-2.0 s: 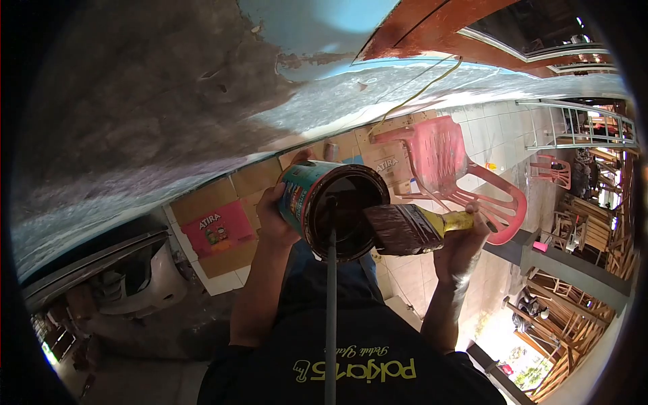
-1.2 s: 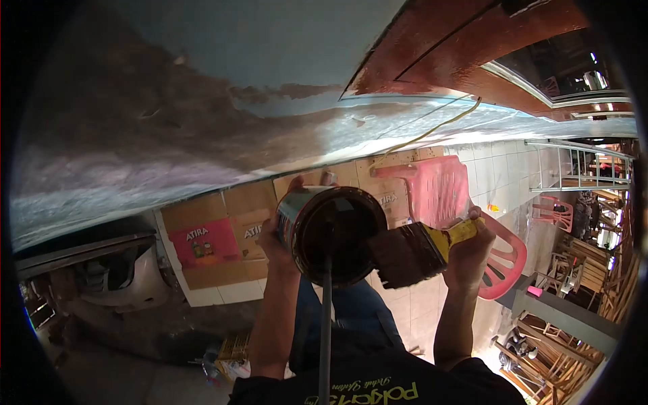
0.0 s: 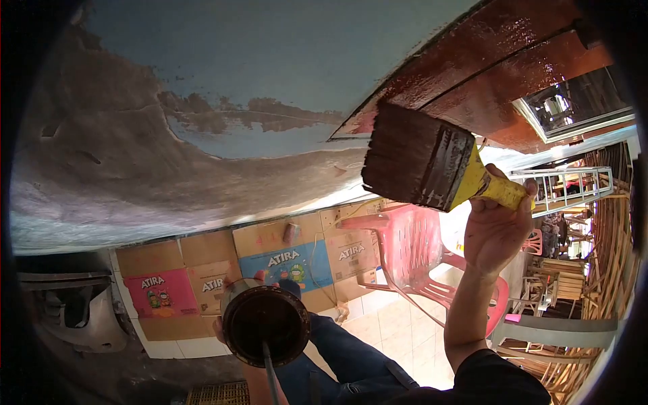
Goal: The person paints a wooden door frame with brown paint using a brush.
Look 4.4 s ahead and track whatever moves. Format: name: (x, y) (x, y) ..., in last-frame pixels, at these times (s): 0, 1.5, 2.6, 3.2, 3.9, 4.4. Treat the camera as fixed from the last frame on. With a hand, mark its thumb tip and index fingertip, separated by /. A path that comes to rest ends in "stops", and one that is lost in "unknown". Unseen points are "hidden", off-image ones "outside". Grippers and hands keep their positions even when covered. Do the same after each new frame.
wide paintbrush with yellow handle: (451, 169) (466, 158) (449, 159) (464, 153) (438, 166) (448, 161)
left hand: (216, 318)/(231, 277) (223, 325)/(230, 286) (224, 323)/(232, 286) (225, 324)/(233, 286) (225, 328)/(233, 288) (227, 329)/(233, 289)
right hand: (531, 201)/(528, 179) (540, 204)/(539, 179) (530, 207)/(529, 188) (541, 207)/(541, 184) (527, 208)/(527, 189) (531, 209)/(529, 193)

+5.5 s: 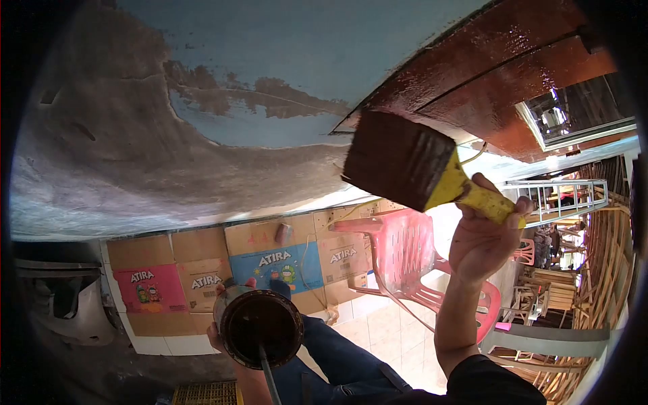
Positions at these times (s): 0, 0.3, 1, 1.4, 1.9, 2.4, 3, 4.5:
wide paintbrush with yellow handle: (432, 169) (427, 165) (444, 165) (439, 160) (422, 171) (433, 168) (413, 176) (420, 176)
right hand: (520, 217)/(520, 200) (520, 218)/(520, 196) (524, 217)/(525, 195) (524, 217)/(525, 195) (514, 219)/(516, 200) (518, 221)/(521, 201) (507, 224)/(510, 209) (513, 235)/(518, 219)

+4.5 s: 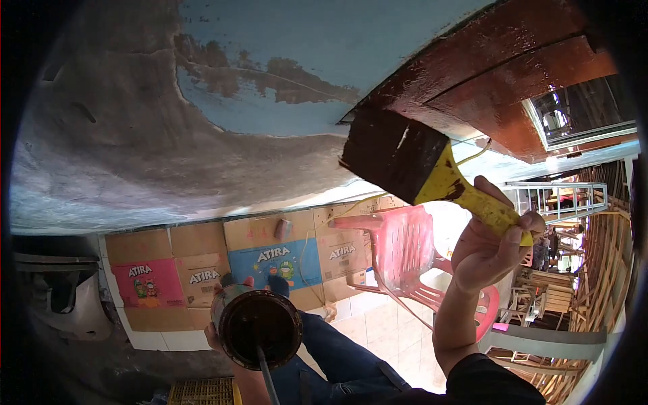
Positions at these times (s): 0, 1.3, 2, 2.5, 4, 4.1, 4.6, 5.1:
wide paintbrush with yellow handle: (427, 169) (435, 184) (417, 183) (416, 178) (421, 180) (412, 183) (418, 178) (426, 178)
right hand: (519, 231)/(524, 214) (522, 228)/(523, 210) (501, 227)/(496, 208) (503, 232)/(493, 208) (512, 244)/(499, 215) (511, 246)/(500, 215) (513, 245)/(501, 213) (516, 247)/(504, 215)

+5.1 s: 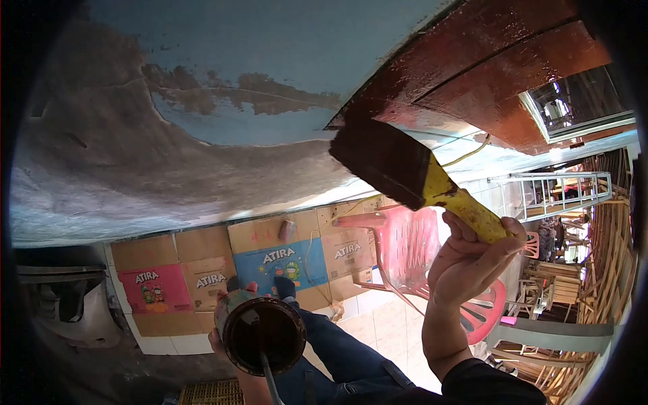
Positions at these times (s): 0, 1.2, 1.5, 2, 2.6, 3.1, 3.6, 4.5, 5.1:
wide paintbrush with yellow handle: (421, 178) (422, 192) (430, 184) (419, 182) (436, 177) (447, 180) (453, 179) (434, 199) (456, 189)
right hand: (517, 248)/(504, 215) (510, 268)/(503, 240) (519, 263)/(513, 234) (525, 266)/(516, 232) (525, 260)/(515, 233) (535, 265)/(524, 232) (527, 267)/(521, 237) (517, 265)/(505, 241) (528, 253)/(517, 233)

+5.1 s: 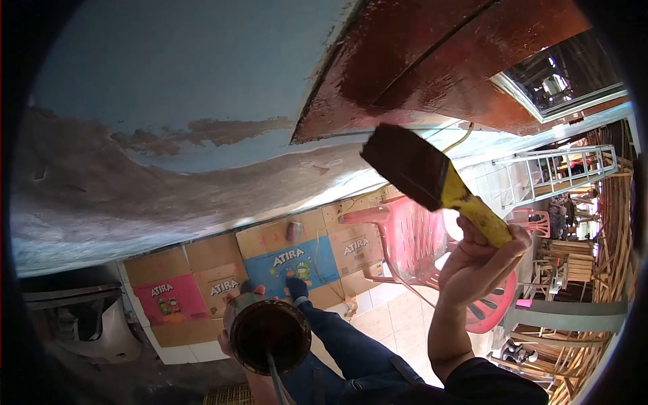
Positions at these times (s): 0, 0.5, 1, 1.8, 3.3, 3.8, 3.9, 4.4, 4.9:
open teal paint can with stirring rod: (267, 333) (277, 315) (271, 317) (268, 321) (278, 312) (278, 314) (278, 314) (283, 311) (288, 307)
wide paintbrush with yellow handle: (438, 184) (389, 293) (322, 326) (295, 331) (355, 300) (350, 296) (348, 296) (359, 294) (364, 290)
left hand: (222, 331)/(233, 293) (223, 312)/(240, 273) (222, 318)/(233, 275) (220, 324)/(229, 280) (230, 311)/(242, 268) (231, 313)/(242, 270) (230, 314)/(241, 271) (232, 312)/(245, 268) (238, 304)/(252, 261)
right hand: (521, 247)/(507, 225) (481, 283)/(461, 265) (408, 346)/(410, 313) (341, 372)/(357, 339) (414, 263)/(397, 266) (415, 262)/(397, 265) (416, 262)/(398, 264) (421, 259)/(402, 263) (431, 258)/(413, 258)

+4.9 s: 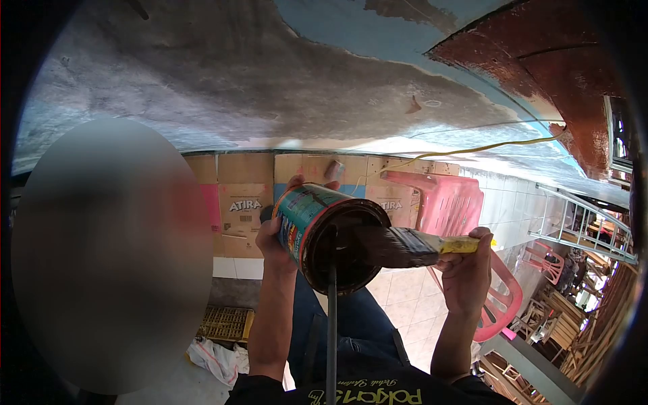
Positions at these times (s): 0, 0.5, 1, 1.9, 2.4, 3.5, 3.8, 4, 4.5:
open teal paint can with stirring rod: (333, 239) (334, 236) (334, 235) (337, 232) (347, 224) (352, 218) (344, 225) (338, 226) (333, 229)
wide paintbrush with yellow handle: (415, 247) (417, 245) (422, 244) (455, 241) (454, 252) (502, 152) (505, 140) (515, 141) (524, 156)
left hand: (278, 220)/(307, 176) (279, 218)/(307, 176) (279, 218)/(305, 175) (281, 213)/(310, 172) (284, 204)/(317, 161) (289, 191)/(329, 153) (287, 198)/(325, 161) (285, 198)/(319, 165) (278, 204)/(313, 168)
right hand: (490, 239)/(474, 232) (500, 241)/(484, 234) (501, 241)/(484, 233) (499, 223)/(489, 211) (502, 220)/(493, 208) (552, 193)/(555, 172) (557, 192)/(559, 172) (560, 197)/(561, 177) (561, 210)/(562, 190)

